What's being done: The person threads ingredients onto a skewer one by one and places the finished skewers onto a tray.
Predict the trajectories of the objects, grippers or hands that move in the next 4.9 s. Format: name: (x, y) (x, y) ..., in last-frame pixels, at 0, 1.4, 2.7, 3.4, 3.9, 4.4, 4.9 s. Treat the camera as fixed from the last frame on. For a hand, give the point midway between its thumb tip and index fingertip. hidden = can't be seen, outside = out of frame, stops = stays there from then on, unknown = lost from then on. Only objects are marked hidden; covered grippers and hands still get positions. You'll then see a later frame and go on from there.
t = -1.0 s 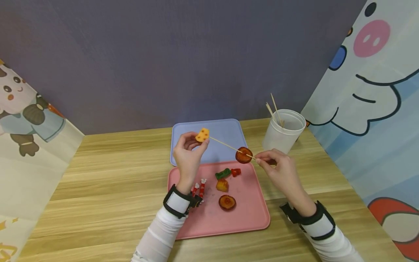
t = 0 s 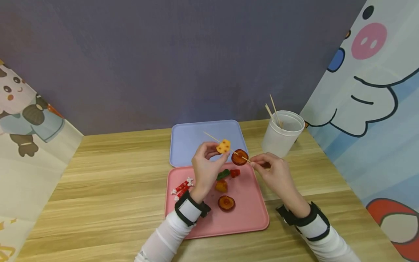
bamboo skewer: (229, 149) (239, 148) (254, 148) (254, 148) (254, 145) (246, 141) (239, 139)
round brown toy mushroom: (240, 157) (250, 156) (265, 156) (265, 156) (265, 153) (258, 149) (252, 148)
yellow toy slice with holes: (224, 147) (239, 150) (253, 149) (253, 149) (254, 146) (247, 142) (240, 141)
red toy pepper piece: (235, 172) (235, 172) (235, 172) (238, 173) (231, 161) (216, 142) (202, 134)
left hand: (226, 150) (233, 158) (236, 176) (236, 176) (233, 165) (217, 144) (204, 135)
right hand: (254, 163) (265, 160) (279, 161) (280, 161) (280, 158) (274, 154) (267, 153)

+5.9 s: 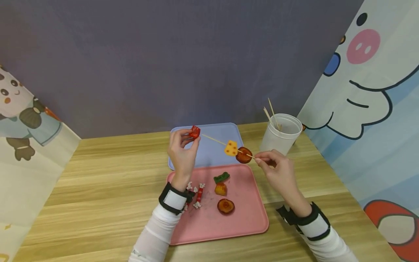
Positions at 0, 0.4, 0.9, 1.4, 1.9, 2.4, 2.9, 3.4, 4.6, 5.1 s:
red toy pepper piece: (194, 132) (196, 133) (197, 133) (202, 132) (202, 132) (203, 133) (207, 135) (212, 138) (220, 144) (221, 144)
left hand: (196, 134) (198, 134) (199, 134) (202, 134) (199, 133) (201, 134) (205, 138) (210, 142) (218, 147) (219, 148)

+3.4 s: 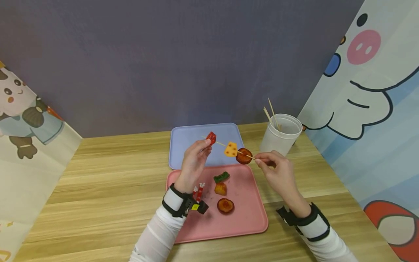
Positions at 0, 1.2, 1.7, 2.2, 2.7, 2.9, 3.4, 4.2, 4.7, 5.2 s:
round brown toy mushroom: (244, 156) (243, 158) (243, 160) (240, 165) (236, 159) (235, 156) (234, 151) (232, 148) stops
yellow toy slice with holes: (231, 150) (231, 152) (231, 154) (229, 156) (229, 149) (229, 146) (230, 141) stops
red toy pepper piece: (211, 138) (219, 143) (221, 144) (222, 145) (225, 138) (226, 136) (228, 132) stops
left hand: (209, 141) (217, 147) (218, 147) (221, 148) (207, 147) (199, 149) (181, 154) (159, 159) stops
right hand: (259, 160) (258, 162) (257, 165) (252, 174) (245, 169) (243, 166) (241, 160) (238, 156) stops

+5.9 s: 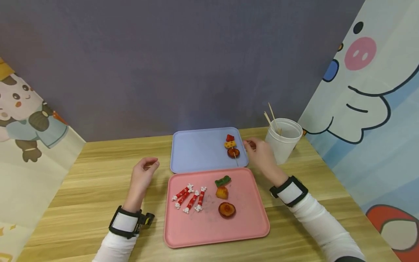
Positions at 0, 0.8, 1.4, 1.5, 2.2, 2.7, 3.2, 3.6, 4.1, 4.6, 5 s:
bamboo skewer: hidden hidden hidden hidden hidden (282, 132) (288, 131) (291, 130) (298, 134) (293, 138) (283, 139)
left hand: (157, 161) (168, 156) (176, 154) (176, 154) (177, 156) (179, 153) (185, 147) (191, 146) (197, 145) (203, 145) (208, 144)
right hand: (246, 142) (289, 129) (285, 130) (285, 130) (286, 128) (293, 122) (305, 116) (317, 118) (335, 128) (330, 134) (309, 134)

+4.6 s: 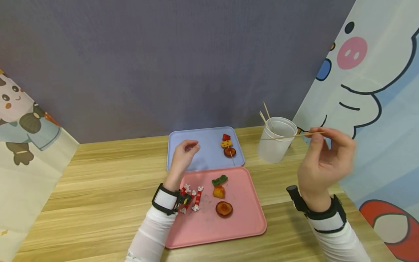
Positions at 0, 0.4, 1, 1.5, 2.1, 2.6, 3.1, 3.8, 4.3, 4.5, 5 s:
bamboo skewer: (288, 137) (279, 137) (243, 150) (238, 154) (234, 154) (224, 149) (209, 142) (206, 144) (209, 146) (209, 146) (215, 148)
left hand: (200, 145) (205, 143) (220, 147) (233, 159) (231, 161) (225, 154) (214, 147) (212, 146) (213, 146) (213, 147) (221, 154)
right hand: (325, 132) (304, 132) (269, 137) (260, 141) (257, 142) (251, 143) (256, 144) (252, 153) (242, 166) (242, 167) (249, 165)

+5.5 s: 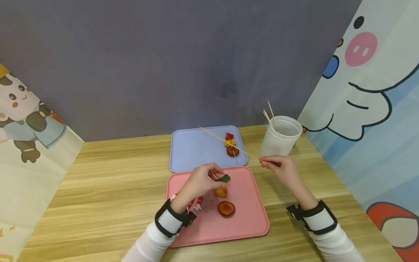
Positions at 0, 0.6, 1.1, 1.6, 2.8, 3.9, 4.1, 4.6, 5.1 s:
bamboo skewer: (230, 144) (237, 146) (245, 146) (246, 145) (239, 140) (236, 138) (235, 141) (232, 147) (230, 147)
round brown toy mushroom: (227, 209) (227, 209) (227, 209) (229, 209) (215, 175) (193, 136) stops
left hand: (227, 181) (229, 209) (229, 215) (226, 215) (218, 178) (198, 135) stops
right hand: (264, 162) (270, 162) (277, 162) (278, 162) (274, 154) (275, 154) (275, 156) (273, 159) (272, 160)

